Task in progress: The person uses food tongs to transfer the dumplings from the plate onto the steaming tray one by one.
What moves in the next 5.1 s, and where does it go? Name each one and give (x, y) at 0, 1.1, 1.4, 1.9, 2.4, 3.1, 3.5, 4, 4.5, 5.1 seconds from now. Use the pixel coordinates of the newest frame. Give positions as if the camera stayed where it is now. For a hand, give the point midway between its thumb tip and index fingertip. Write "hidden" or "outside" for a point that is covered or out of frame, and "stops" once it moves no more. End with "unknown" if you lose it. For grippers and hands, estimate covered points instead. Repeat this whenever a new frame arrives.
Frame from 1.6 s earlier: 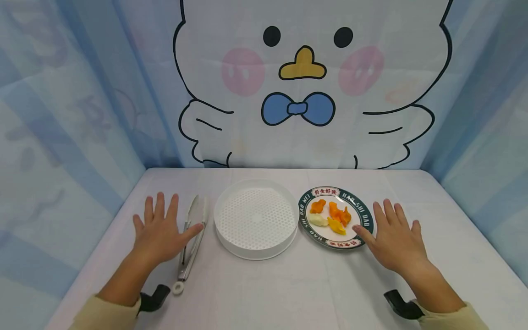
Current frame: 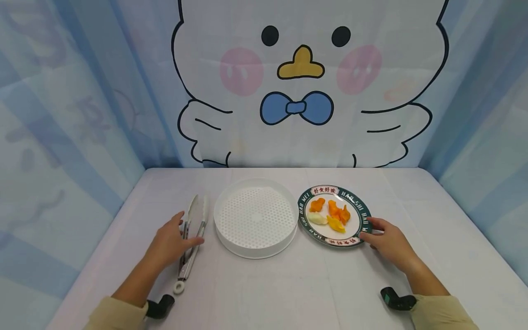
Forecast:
metal tongs with white tips: (191, 241) (188, 227) (181, 216) (209, 207) (251, 210) (277, 213) (285, 214) (296, 217) (300, 218) (285, 210)
yellow dumpling: (336, 225) (336, 225) (336, 225) (336, 225) (336, 225) (336, 225) (336, 225) (336, 225) (336, 225) (328, 212)
left hand: (196, 226) (186, 233) (180, 221) (205, 209) (249, 211) (275, 213) (283, 213) (293, 214) (296, 217) (282, 210)

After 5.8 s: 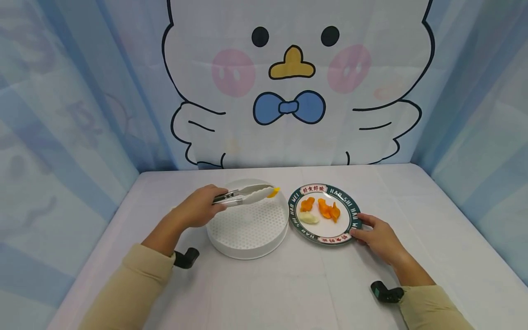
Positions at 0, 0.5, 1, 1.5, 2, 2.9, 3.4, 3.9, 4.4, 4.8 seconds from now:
metal tongs with white tips: (228, 199) (223, 201) (229, 203) (232, 199) (263, 209) (280, 212) (281, 213) (278, 212) (282, 214) (279, 209)
white dumpling: (309, 218) (309, 218) (309, 218) (309, 218) (309, 218) (309, 218) (309, 218) (309, 218) (311, 216) (315, 209)
left hand: (230, 199) (225, 202) (230, 203) (234, 199) (260, 210) (278, 212) (278, 214) (276, 213) (280, 215) (278, 211)

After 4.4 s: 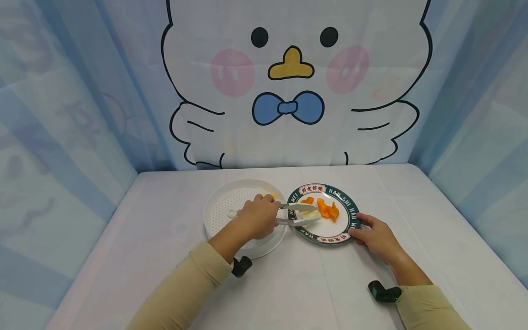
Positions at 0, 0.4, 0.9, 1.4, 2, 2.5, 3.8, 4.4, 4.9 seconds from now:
metal tongs with white tips: (281, 214) (279, 209) (252, 199) (226, 199) (223, 200) (225, 199) (272, 206) (279, 205) (281, 205)
white dumpling: (311, 215) (315, 208) (294, 193) (264, 190) (256, 193) stops
left hand: (279, 215) (277, 211) (255, 201) (228, 199) (224, 201) (226, 199) (271, 207) (278, 206) (278, 206)

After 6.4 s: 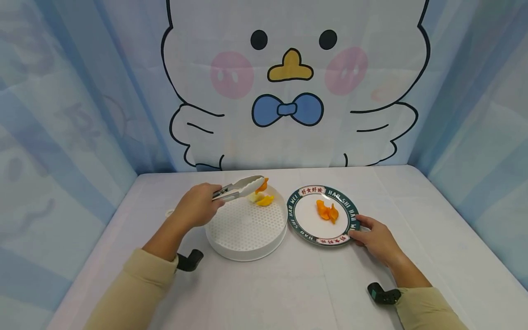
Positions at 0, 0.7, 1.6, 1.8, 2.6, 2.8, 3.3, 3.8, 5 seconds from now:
metal tongs with white tips: (224, 193) (209, 200) (221, 195) (234, 199) (273, 206) (277, 208) (288, 209) stops
orange dumpling: (262, 185) (244, 193) stops
left hand: (225, 195) (211, 201) (223, 198) (234, 200) (272, 208) (276, 211) (285, 211) (289, 208) (287, 212)

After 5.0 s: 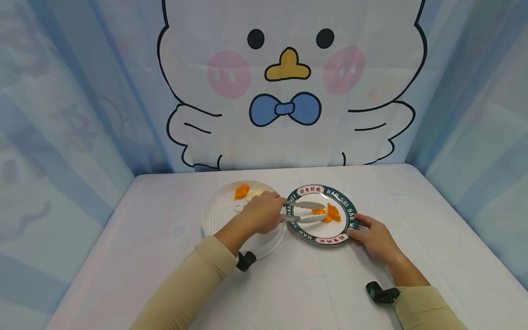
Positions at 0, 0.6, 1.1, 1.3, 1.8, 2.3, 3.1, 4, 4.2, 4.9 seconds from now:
metal tongs with white tips: (288, 211) (286, 212) (291, 212) (292, 212) (283, 207) (253, 194) (233, 202) (255, 202) (268, 202) (292, 199)
orange dumpling: (321, 214) (322, 215) (320, 214) (320, 214) (321, 207) (296, 187) (273, 209) stops
left hand: (286, 212) (285, 214) (289, 213) (289, 213) (280, 209) (253, 195) (235, 203) (255, 205) (266, 203) (288, 196)

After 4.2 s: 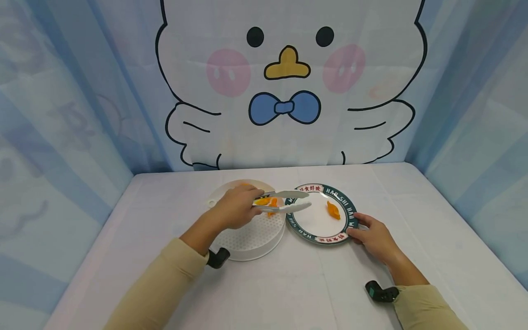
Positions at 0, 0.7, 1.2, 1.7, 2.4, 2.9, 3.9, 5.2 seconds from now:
metal tongs with white tips: (267, 202) (292, 198) (296, 198) (297, 203) (298, 203) (284, 197) (229, 196) (227, 221)
orange dumpling: (333, 211) (333, 211) (333, 211) (336, 211) (335, 212) (330, 200) (280, 191) (275, 218)
left hand: (265, 203) (288, 196) (293, 195) (293, 200) (294, 203) (283, 197) (228, 196) (228, 221)

